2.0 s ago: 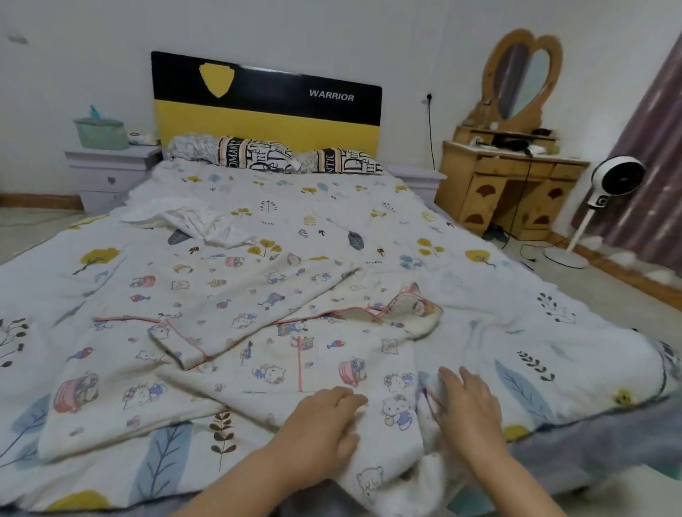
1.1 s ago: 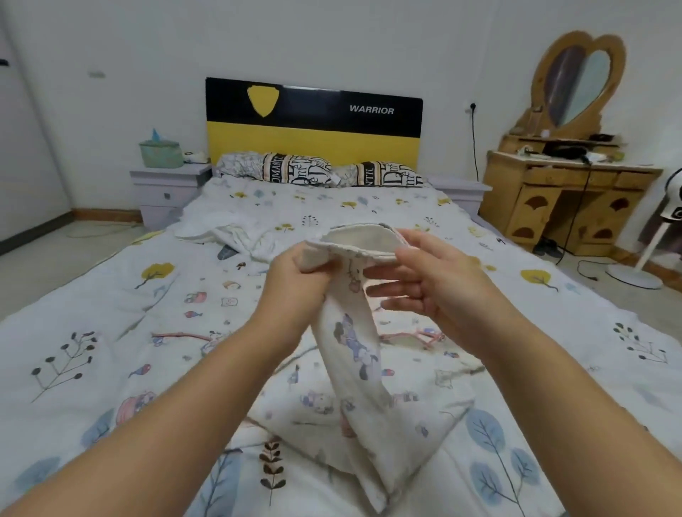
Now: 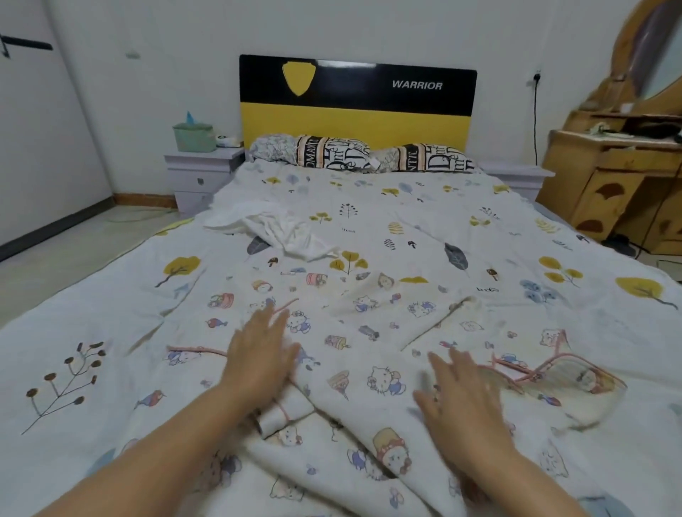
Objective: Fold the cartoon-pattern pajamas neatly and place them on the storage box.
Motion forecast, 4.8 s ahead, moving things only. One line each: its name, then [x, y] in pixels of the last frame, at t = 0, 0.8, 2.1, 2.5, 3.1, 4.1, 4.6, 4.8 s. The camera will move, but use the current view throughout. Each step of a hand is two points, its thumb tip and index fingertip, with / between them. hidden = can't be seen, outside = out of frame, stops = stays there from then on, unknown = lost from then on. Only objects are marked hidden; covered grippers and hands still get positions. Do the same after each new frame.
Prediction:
cartoon-pattern pajama top: [357, 378] [342, 396] [332, 340] [330, 306] [352, 326] [370, 321] [360, 320] [343, 310]
left hand: [298, 331]/[282, 298] [263, 461]/[273, 380] [212, 258]/[200, 268] [223, 255]/[230, 246] [287, 296]/[280, 276] [368, 315]/[352, 291] [368, 328]/[358, 310] [321, 277]/[320, 272]
right hand: [416, 380]/[430, 338] [404, 439]/[400, 413] [444, 314]/[456, 329] [412, 254]/[422, 265] [361, 292]/[379, 275] [520, 346]/[529, 354] [484, 304]/[489, 305] [420, 260]/[421, 255]

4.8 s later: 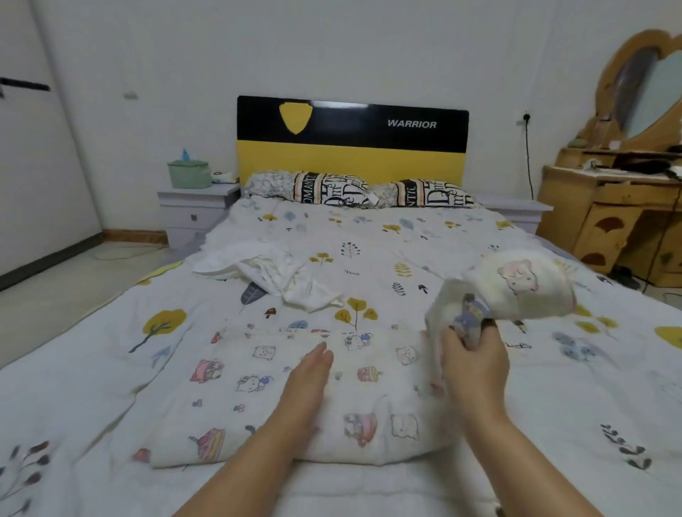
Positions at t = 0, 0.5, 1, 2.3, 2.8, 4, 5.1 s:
cartoon-pattern pajama top: [357, 389] [286, 381] [285, 390] [245, 355] [224, 387] [18, 475] hidden
left hand: [328, 346]/[325, 336] [137, 316]/[169, 324] [255, 405]/[257, 358] [201, 299]/[238, 337] [229, 371]/[214, 344] outside/[24, 465] unknown
right hand: [451, 327]/[452, 321] [233, 421]/[233, 415] [320, 391]/[341, 355] [179, 442]/[195, 369] [248, 351]/[259, 335] [26, 456]/[70, 385] unknown

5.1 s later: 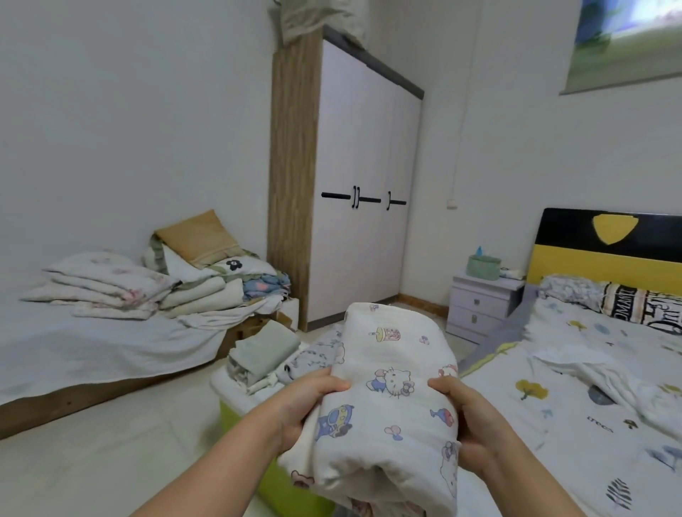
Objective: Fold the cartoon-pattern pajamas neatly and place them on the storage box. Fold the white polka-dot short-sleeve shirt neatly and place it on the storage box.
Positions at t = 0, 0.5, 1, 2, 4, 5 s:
cartoon-pattern pajama top: [386, 405] [339, 293] [327, 342] [331, 349] [445, 345] hidden
white polka-dot shirt: [613, 378] [613, 378] [613, 378] [613, 378] [613, 378] [599, 382]
left hand: [347, 391]/[360, 380] [319, 284]/[322, 291] [316, 328]/[313, 331] [334, 328]/[333, 324] outside [624, 495]/[605, 478]
right hand: [428, 406]/[398, 379] [356, 290]/[350, 285] [337, 338]/[337, 339] [340, 332]/[340, 324] outside [673, 442]/[662, 443]

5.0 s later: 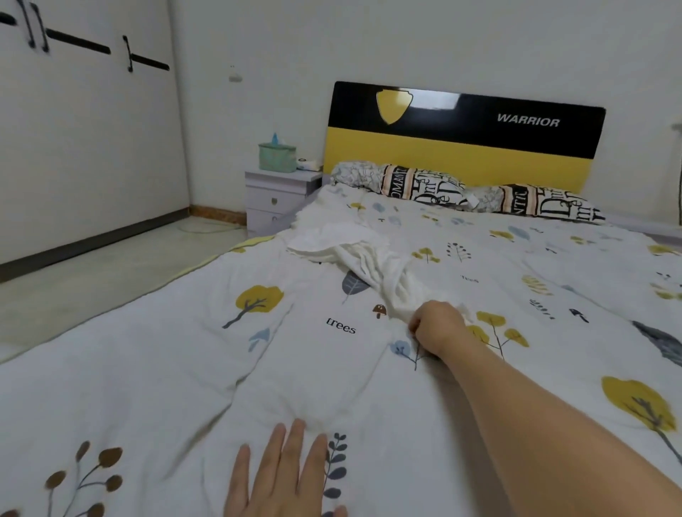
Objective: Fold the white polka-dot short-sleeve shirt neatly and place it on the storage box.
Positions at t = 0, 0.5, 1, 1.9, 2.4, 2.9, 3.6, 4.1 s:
white polka-dot shirt: [368, 264] [504, 489] hidden hidden hidden hidden outside hidden
left hand: [345, 472]/[327, 438] outside/[300, 432] outside [415, 95]/[405, 165] unknown
right hand: [422, 323]/[413, 325] outside outside unknown

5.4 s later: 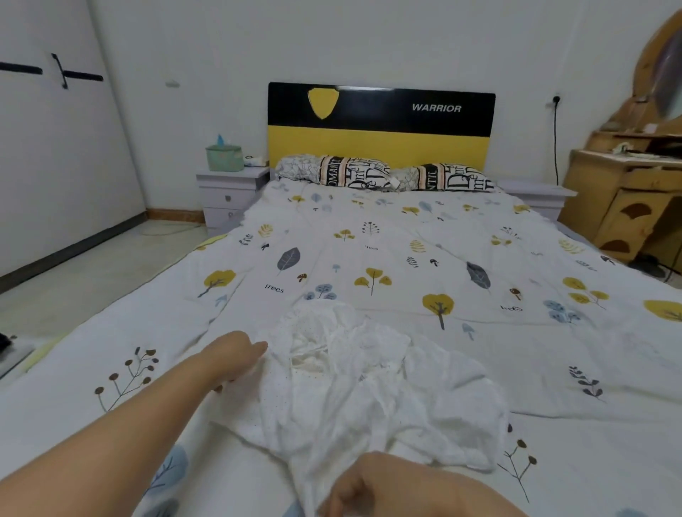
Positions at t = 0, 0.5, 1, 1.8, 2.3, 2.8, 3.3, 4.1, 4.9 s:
white polka-dot shirt: [357, 400] [348, 391] [367, 372] [340, 362] [359, 352] [358, 352] [370, 365] [370, 402] [379, 415]
left hand: [261, 341]/[249, 359] [286, 365]/[291, 329] [243, 311]/[242, 311] [279, 317]/[266, 308] [327, 281]/[315, 261] [350, 351]/[347, 331] [380, 403]/[345, 369] [208, 425]/[218, 364] outside/[263, 500]
right hand: [334, 495]/[320, 495] [393, 329]/[409, 317] [483, 344]/[483, 349] [389, 296]/[394, 301] [409, 285]/[424, 266] [396, 332]/[400, 315] [485, 423]/[495, 383] [499, 410]/[511, 426] outside/[494, 490]

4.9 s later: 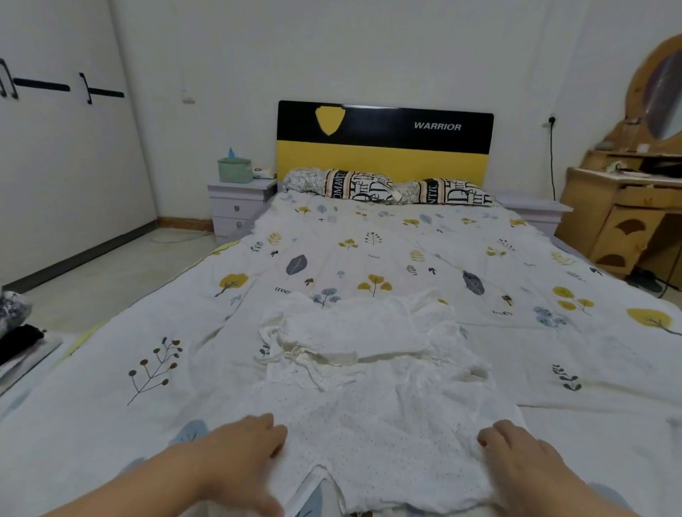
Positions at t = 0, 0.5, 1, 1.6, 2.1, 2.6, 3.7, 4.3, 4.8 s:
white polka-dot shirt: [378, 394] [370, 389] [369, 368] [361, 328] [352, 343] [353, 346] [371, 337] [369, 336] [336, 309]
left hand: [287, 493]/[280, 461] [267, 444]/[267, 430] [263, 362]/[268, 366] [278, 259]/[273, 274] [328, 316]/[316, 297] [290, 285]/[284, 278] [345, 333]/[342, 318] [345, 336]/[341, 320] [275, 287]/[300, 302]
right hand: outside/[476, 460] [501, 430]/[465, 400] [499, 387]/[476, 391] [447, 268]/[439, 273] [377, 313]/[390, 297] [403, 298]/[409, 286] [408, 331]/[413, 317] [439, 333]/[441, 342] [306, 326]/[304, 321]

